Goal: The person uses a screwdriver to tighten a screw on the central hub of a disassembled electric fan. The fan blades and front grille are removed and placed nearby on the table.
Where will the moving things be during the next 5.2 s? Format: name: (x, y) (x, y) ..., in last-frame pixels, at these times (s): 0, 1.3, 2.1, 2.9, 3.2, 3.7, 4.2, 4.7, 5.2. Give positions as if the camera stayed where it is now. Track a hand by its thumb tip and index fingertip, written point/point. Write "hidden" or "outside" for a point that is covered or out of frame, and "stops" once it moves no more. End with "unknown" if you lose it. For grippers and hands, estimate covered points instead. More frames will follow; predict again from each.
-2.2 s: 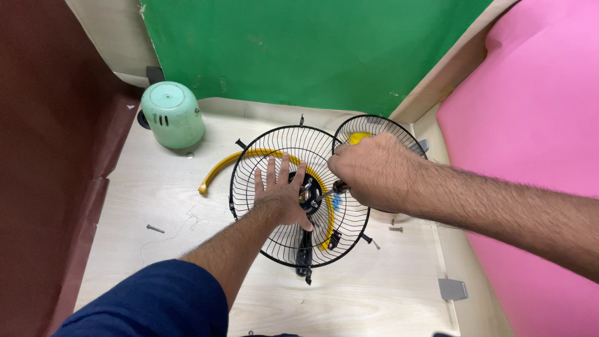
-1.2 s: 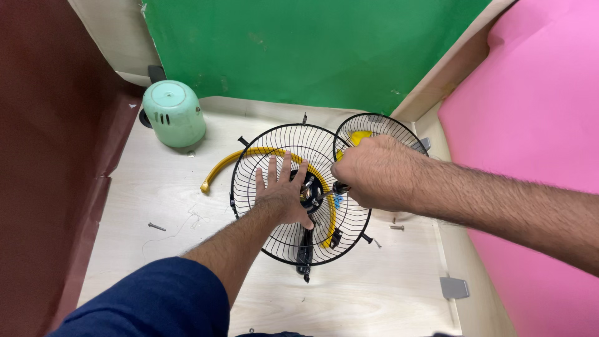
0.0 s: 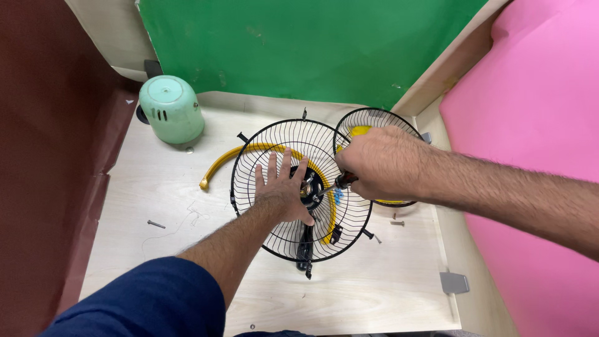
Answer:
red and black screwdriver: (346, 179) (351, 178) (357, 175) (350, 175) (346, 174) (345, 175) (352, 171) (346, 177) (354, 169)
right hand: (358, 184)/(360, 174) (360, 187)/(370, 176) (350, 187)/(351, 173) (340, 191)/(336, 174) (335, 189)/(331, 173) (331, 190)/(341, 179) (343, 186)/(338, 174) (334, 190)/(337, 180) (340, 183)/(344, 171)

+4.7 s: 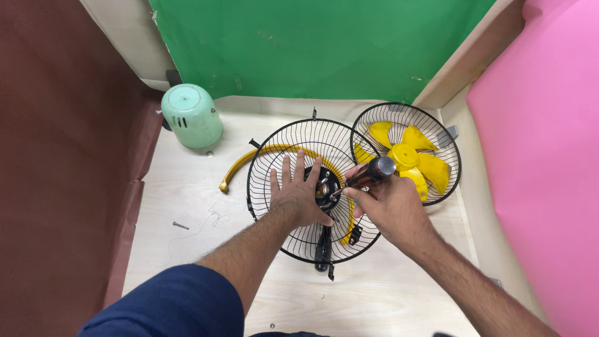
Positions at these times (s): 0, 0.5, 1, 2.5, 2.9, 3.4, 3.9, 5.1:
red and black screwdriver: (360, 179) (369, 170) (362, 166) (360, 168) (359, 173) (360, 167) (362, 168) (355, 167)
right hand: (348, 194)/(351, 182) (353, 185)/(359, 173) (353, 184)/(349, 168) (357, 184)/(349, 172) (348, 191)/(351, 173) (342, 183)/(359, 176) (351, 192)/(345, 181) (337, 183)/(348, 172)

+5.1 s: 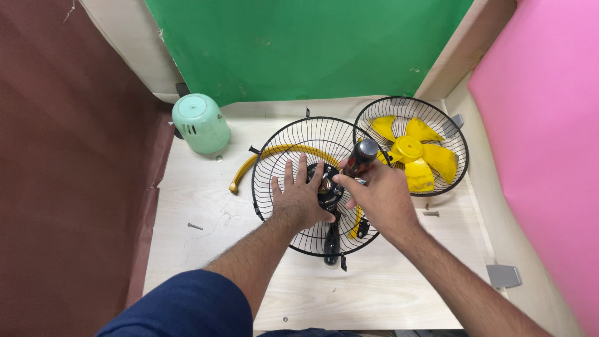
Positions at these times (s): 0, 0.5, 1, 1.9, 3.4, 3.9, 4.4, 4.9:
right hand: (338, 180)/(349, 170) (354, 174)/(348, 162) (350, 176)/(351, 162) (352, 177)/(343, 164) (338, 163)/(344, 165) (341, 143)/(349, 163) stops

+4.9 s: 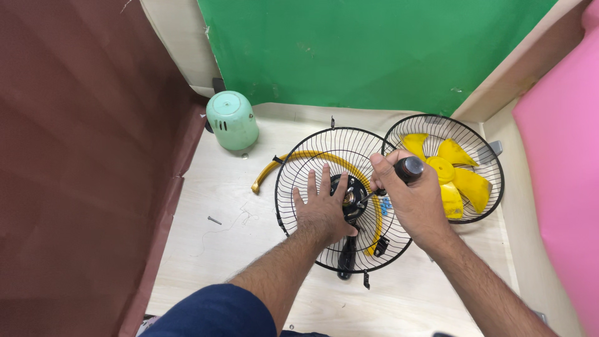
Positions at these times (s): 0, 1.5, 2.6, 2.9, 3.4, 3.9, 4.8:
red and black screwdriver: (391, 180) (387, 172) (392, 175) (384, 183) (390, 176) (401, 175) (408, 188)
right hand: (375, 159)/(379, 180) (366, 159)/(382, 158) (367, 163)/(384, 168) (360, 201)/(370, 199) (367, 184)/(376, 197) (380, 181)/(379, 194) (381, 187)/(381, 202)

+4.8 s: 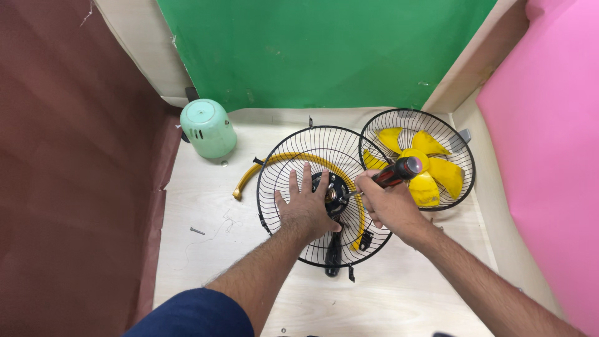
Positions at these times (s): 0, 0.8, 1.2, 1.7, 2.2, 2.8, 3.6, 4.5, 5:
red and black screwdriver: (383, 179) (370, 174) (361, 167) (362, 170) (361, 174) (365, 176) (367, 174) (367, 175) (372, 174)
right hand: (358, 181)/(359, 195) (348, 184)/(349, 184) (360, 181)/(351, 166) (359, 185)/(356, 170) (354, 190)/(349, 176) (357, 191)/(353, 178) (356, 191)/(355, 179) stops

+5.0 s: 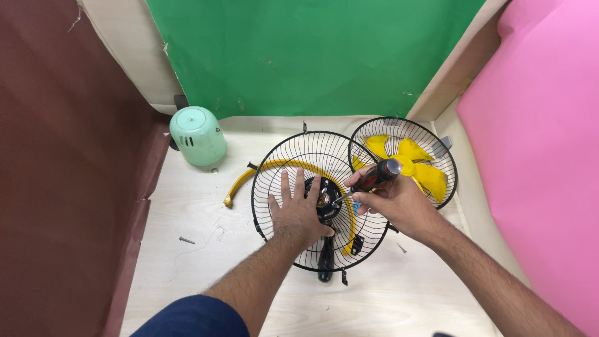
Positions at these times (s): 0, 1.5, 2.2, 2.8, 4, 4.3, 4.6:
red and black screwdriver: (365, 183) (368, 180) (372, 183) (410, 207) (393, 232) (395, 240) (413, 221)
black wire rear fan grille: (322, 201) (322, 202) (324, 202) (326, 203) (323, 211) (324, 218) (322, 218)
left hand: (331, 237)/(316, 178) (331, 239)/(315, 179) (326, 237)/(302, 186) (319, 215)/(314, 181) (322, 215)/(315, 190) (316, 212)/(319, 199) (319, 205)/(315, 199)
right hand: (355, 196)/(351, 185) (354, 195)/(358, 185) (358, 195)/(360, 187) (397, 209)/(404, 224) (383, 240)/(382, 242) (384, 248)/(386, 251) (402, 229)/(405, 236)

